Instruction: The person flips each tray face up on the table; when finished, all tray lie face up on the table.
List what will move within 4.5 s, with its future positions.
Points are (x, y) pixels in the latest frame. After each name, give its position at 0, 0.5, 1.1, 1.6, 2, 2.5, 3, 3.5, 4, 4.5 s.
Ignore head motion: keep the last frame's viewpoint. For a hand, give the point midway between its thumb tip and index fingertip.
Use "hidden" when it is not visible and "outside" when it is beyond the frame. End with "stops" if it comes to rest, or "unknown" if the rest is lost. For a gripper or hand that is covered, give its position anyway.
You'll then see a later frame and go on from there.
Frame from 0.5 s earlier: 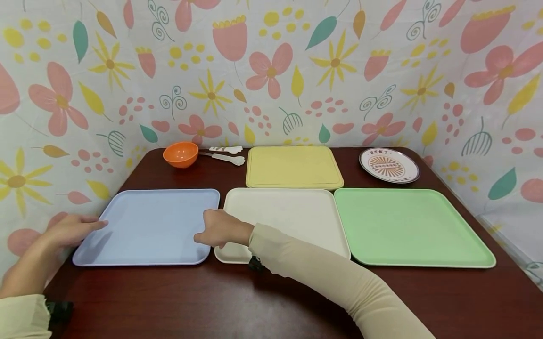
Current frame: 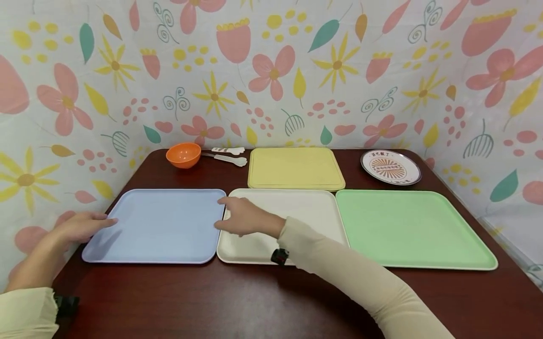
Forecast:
right hand: (226, 212) (273, 198) (300, 186) (322, 177) (333, 175) (338, 168) (342, 174) (342, 173) (341, 171) (341, 167)

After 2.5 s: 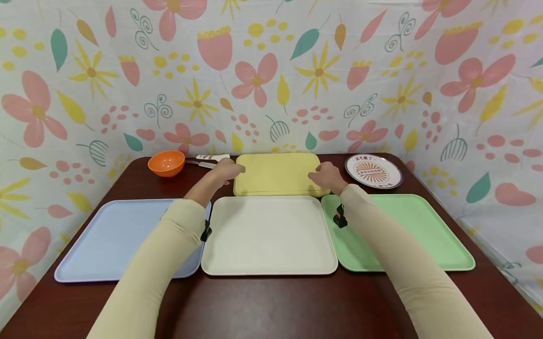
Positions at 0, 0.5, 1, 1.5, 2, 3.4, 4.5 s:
yellow tray: (279, 174) (280, 173) (280, 173) (280, 174) (280, 173) (290, 160) (290, 148)
left hand: (249, 167) (253, 169) (253, 169) (249, 166) (245, 165) (252, 156) (247, 149)
right hand: (322, 172) (326, 179) (326, 178) (325, 175) (326, 172) (342, 161) (345, 152)

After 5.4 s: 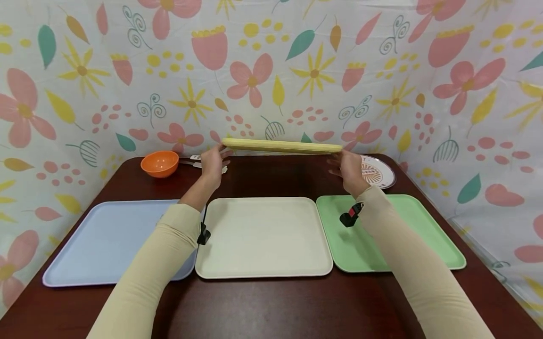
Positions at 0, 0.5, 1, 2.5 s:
yellow tray: (283, 146) (283, 152) (283, 154) (282, 168)
left hand: (232, 142) (235, 143) (241, 148) (247, 171)
right hand: (344, 148) (344, 150) (343, 157) (335, 171)

